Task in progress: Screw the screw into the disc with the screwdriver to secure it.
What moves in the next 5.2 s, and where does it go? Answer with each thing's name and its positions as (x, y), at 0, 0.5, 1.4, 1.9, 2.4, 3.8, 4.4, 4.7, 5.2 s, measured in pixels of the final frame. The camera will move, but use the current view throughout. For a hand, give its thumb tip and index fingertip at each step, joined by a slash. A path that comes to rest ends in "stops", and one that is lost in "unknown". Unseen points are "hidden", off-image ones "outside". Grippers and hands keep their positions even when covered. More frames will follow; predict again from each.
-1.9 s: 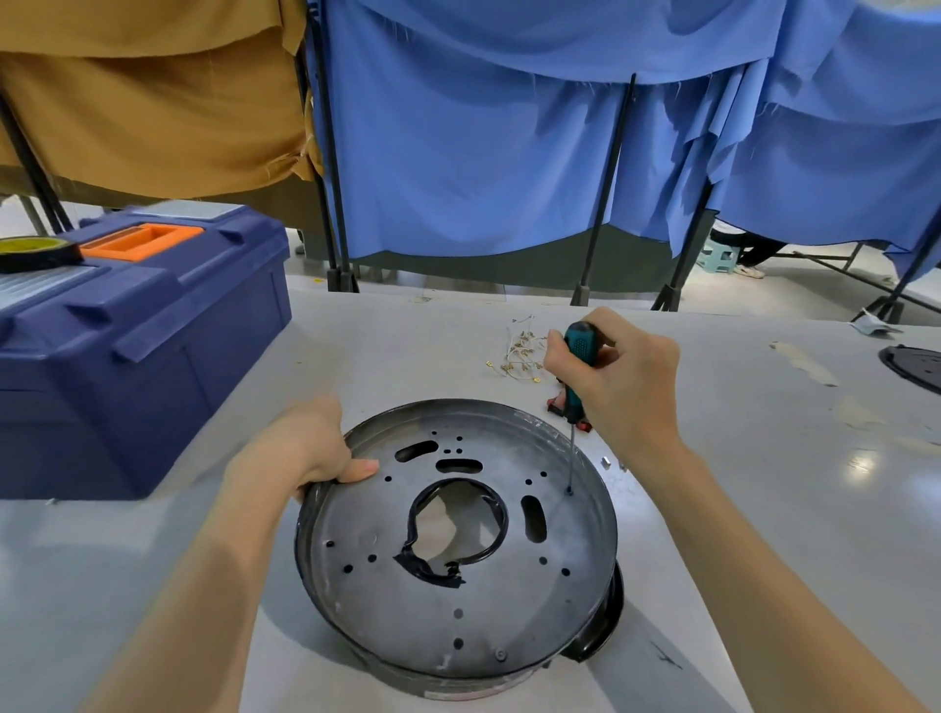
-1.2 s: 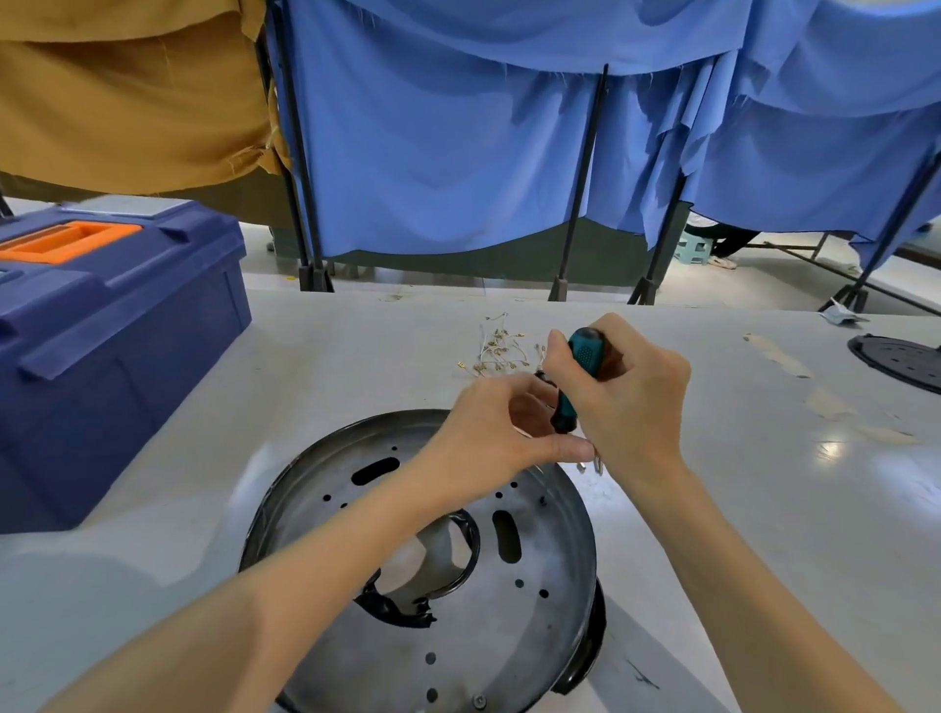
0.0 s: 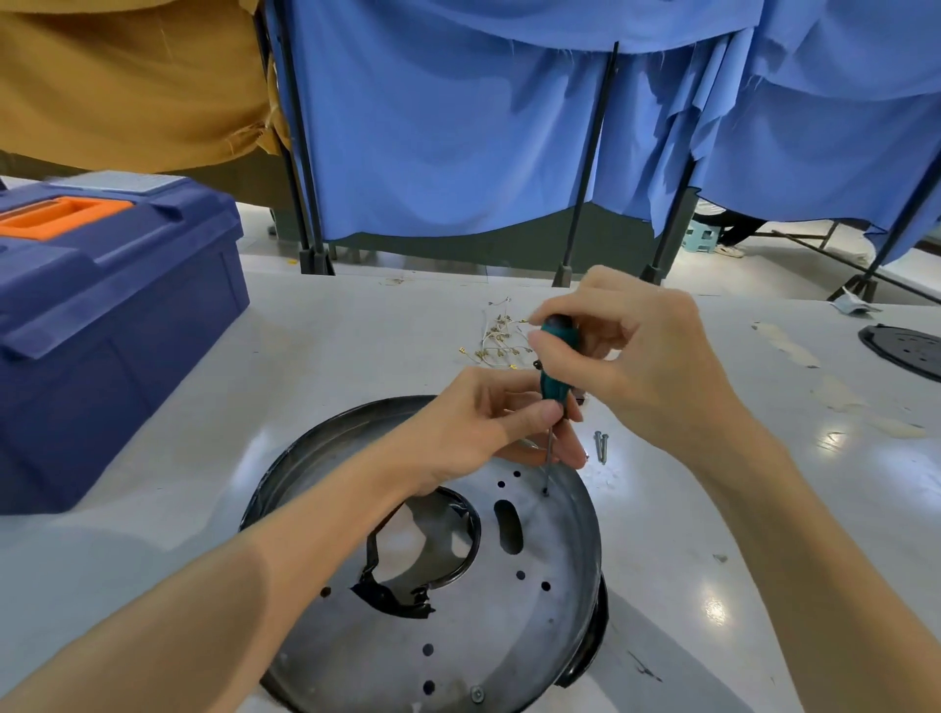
teal-handled screwdriver: (554, 391) (564, 400) (575, 397) (561, 397) (576, 396) (559, 401) stops
left hand: (560, 403)/(576, 412) (585, 422)/(605, 421) (571, 412)/(591, 417) (564, 414)/(585, 419) (565, 415)/(587, 422) (560, 417)/(583, 413) (562, 417)/(587, 405) (559, 418)/(581, 424) (561, 419)/(582, 424)
right hand: (534, 331)/(532, 324) (542, 315)/(585, 361) (527, 325)/(559, 357) (501, 310)/(532, 371) (511, 247)/(527, 348) (525, 261)/(580, 337) (559, 272)/(584, 341) (532, 264)/(577, 350) (541, 262)/(578, 347)

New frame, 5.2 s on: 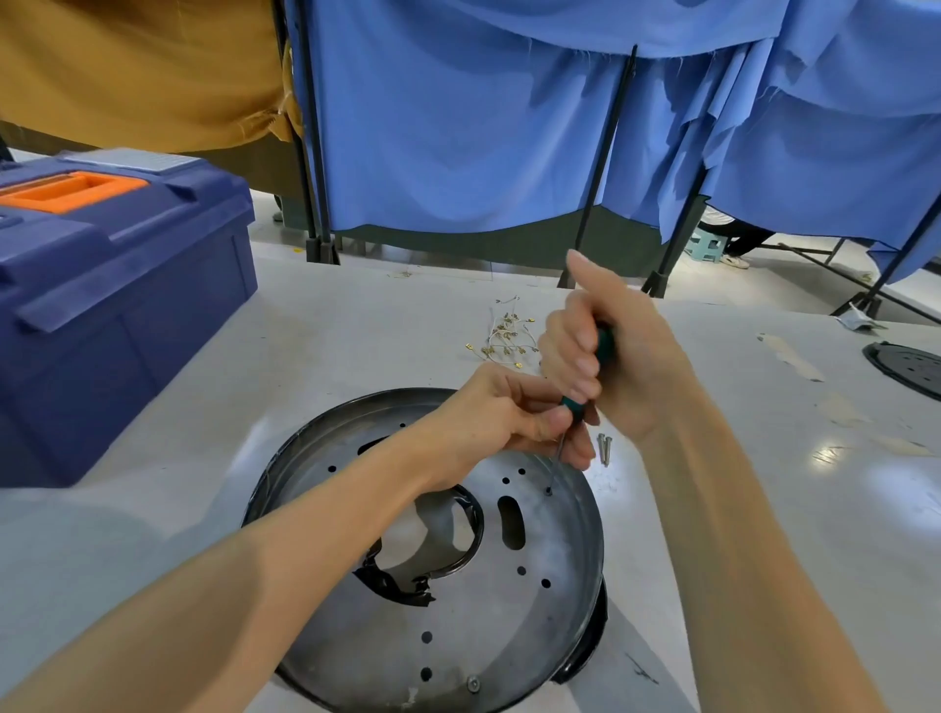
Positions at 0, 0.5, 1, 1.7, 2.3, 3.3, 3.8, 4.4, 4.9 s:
teal-handled screwdriver: (575, 404) (579, 399) (587, 408) (584, 400) (581, 394) (588, 411) (574, 404) (571, 408) (585, 428)
right hand: (561, 261)/(595, 348) (574, 262)/(585, 346) (622, 285)/(596, 358) (563, 264)/(609, 349) (557, 255)/(589, 344) (616, 289)/(611, 356) (559, 276)/(593, 345) (538, 278)/(592, 352) (665, 290)/(597, 363)

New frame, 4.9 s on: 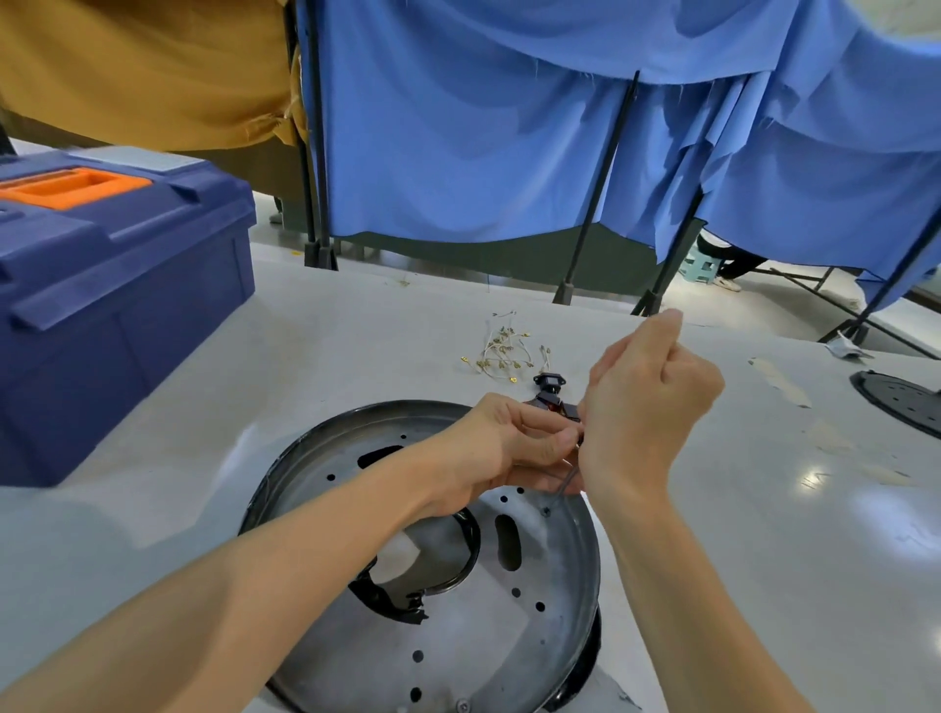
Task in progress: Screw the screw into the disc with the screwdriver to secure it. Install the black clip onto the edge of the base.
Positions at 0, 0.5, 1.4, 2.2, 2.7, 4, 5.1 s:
teal-handled screwdriver: (579, 445) hidden hidden (660, 500) (622, 435) hidden hidden
round black base with metal disc: (419, 560) (420, 551) (413, 554) (413, 555) (419, 558) (432, 596) (429, 597)
long silver screw: (600, 467) (600, 467) (600, 467) (601, 473) (549, 360) (425, 446) hidden
left hand: (579, 445)/(597, 443) (468, 416)/(463, 376) (413, 408)/(378, 414) (415, 407)/(379, 417) (484, 404)/(488, 349) (434, 441)/(425, 435) (458, 429)/(448, 423)
right hand: (663, 313)/(593, 382) (558, 360)/(578, 399) (619, 447)/(617, 442) (612, 461)/(612, 472) (527, 376)/(548, 361) (530, 467)/(533, 449) (478, 433)/(471, 430)

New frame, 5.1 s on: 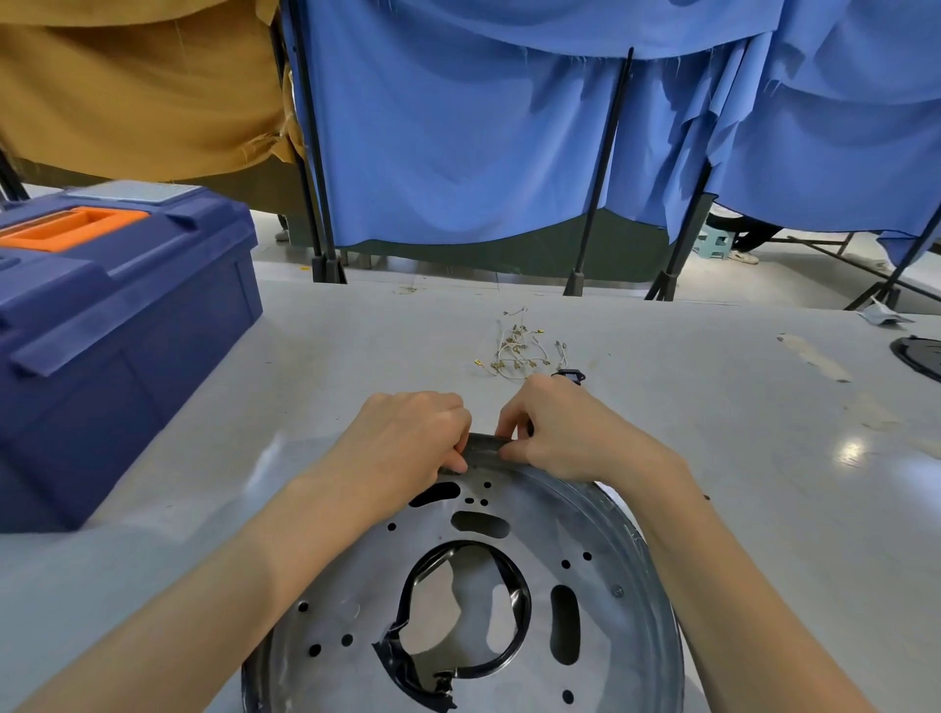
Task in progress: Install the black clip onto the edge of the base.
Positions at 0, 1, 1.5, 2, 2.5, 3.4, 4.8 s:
teal-handled screwdriver: hidden hidden (589, 463) (614, 490) (599, 498) (634, 486) (684, 499)
round black base with metal disc: (460, 622) (460, 622) (411, 607) (335, 546) (345, 545) (403, 459) (406, 445)
small silver screw: (616, 591) (616, 591) (580, 634) (416, 670) (391, 680) hidden (312, 508)
left hand: (476, 441)/(465, 435) (476, 460)/(469, 445) (470, 465)/(473, 445) (495, 457)/(482, 413) (460, 517)/(415, 459) (462, 531)/(517, 435) (503, 540)/(520, 481)
right hand: (497, 443)/(489, 440) (496, 444)/(491, 439) (507, 452)/(483, 437) (473, 423)/(500, 453) (514, 455)/(503, 446) (543, 456)/(564, 473) (619, 515)/(600, 494)

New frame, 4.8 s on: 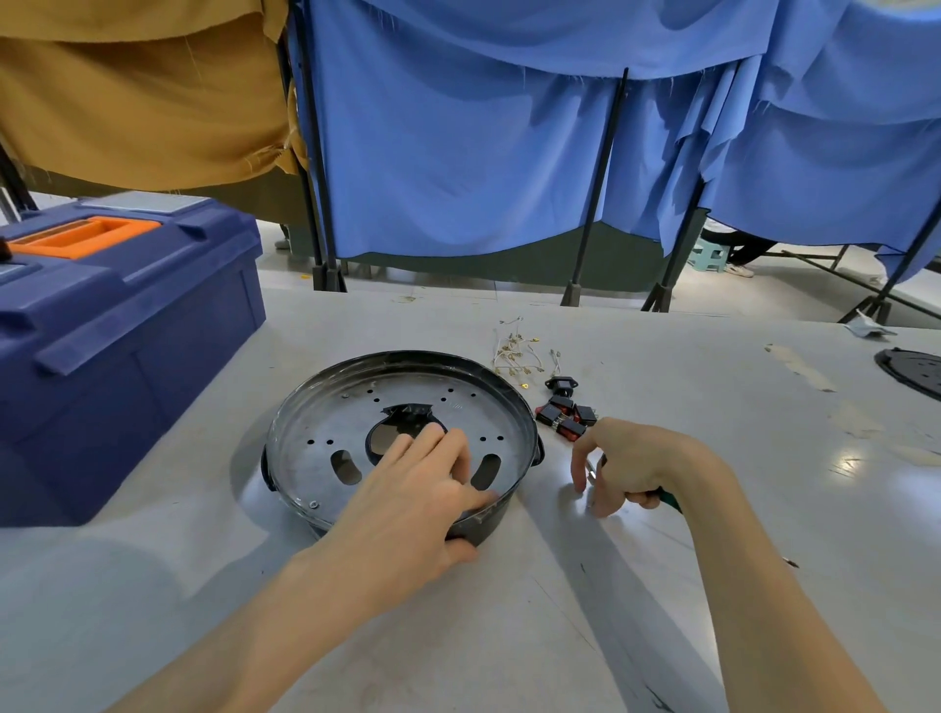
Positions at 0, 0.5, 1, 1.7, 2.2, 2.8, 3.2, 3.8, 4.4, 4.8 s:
teal-handled screwdriver: (669, 500) (664, 505) (623, 497) (546, 453) (518, 439) (509, 430) (464, 437) (448, 428) (442, 429) (482, 433)
round black base with metal disc: (403, 445) (402, 449) (394, 425) (387, 357) (377, 355) (375, 355) (374, 356) (375, 359) (366, 359) (357, 358)
left hand: (495, 536)/(512, 481) (457, 522)/(495, 476) (468, 480)/(454, 457) (465, 318)/(448, 305) (445, 311)/(434, 305) (446, 314)/(434, 307) (447, 317)/(434, 311) (452, 315)/(437, 310) (429, 317)/(420, 316) (419, 309)/(416, 309)
right hand: (607, 516)/(590, 496) (590, 504)/(588, 498) (539, 475)/(540, 482) (503, 365)/(499, 379) (488, 348)/(480, 361) (491, 335)/(479, 343) (470, 337)/(460, 354) (473, 336)/(459, 331) (463, 326)/(447, 342) (467, 328)/(445, 348)

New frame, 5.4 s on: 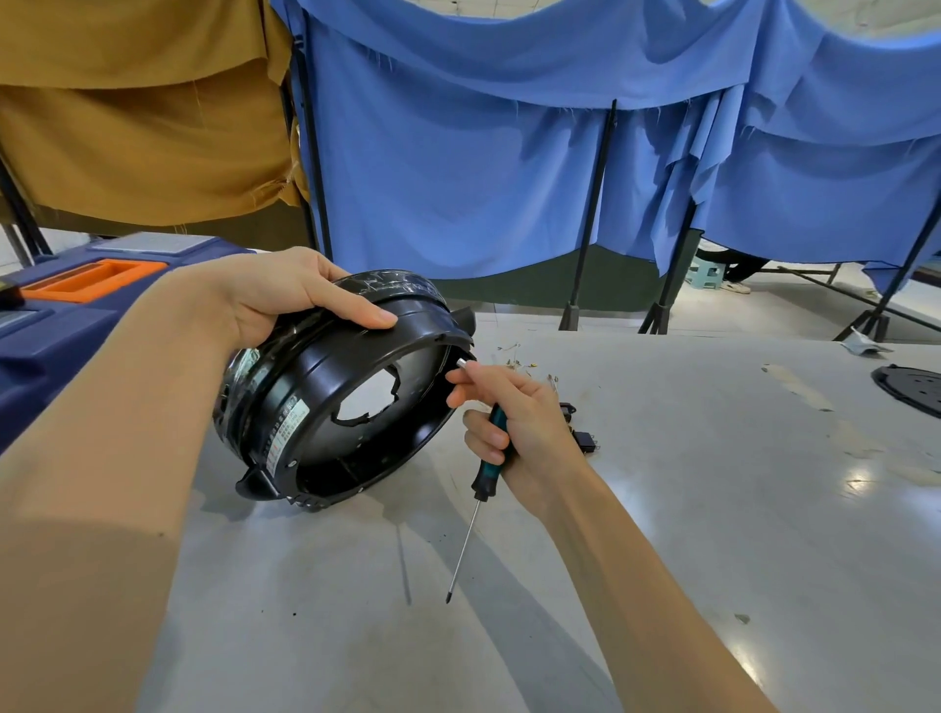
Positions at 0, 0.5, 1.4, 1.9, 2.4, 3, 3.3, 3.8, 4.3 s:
teal-handled screwdriver: (488, 475) (478, 459) (459, 447) (510, 476) (553, 577) (552, 600) (560, 610) (562, 624) (568, 608)
round black base with metal disc: (348, 391) (352, 392) (377, 405) (391, 423) (386, 466) (391, 480) (393, 484) (398, 490) (402, 493)
left hand: (386, 342)/(392, 336) (398, 339)/(401, 344) (456, 350)/(441, 342) (477, 381)/(464, 370) (484, 510)/(464, 504) (498, 497)/(508, 487) (480, 513)/(514, 463) (485, 531)/(488, 439) (488, 532)/(488, 444)
right hand: (464, 368)/(442, 385) (458, 350)/(440, 366) (467, 389)/(474, 367) (511, 433)/(503, 401) (515, 503)/(506, 501) (510, 525)/(513, 521) (516, 538)/(530, 527) (515, 549)/(541, 542) (530, 532)/(565, 533)

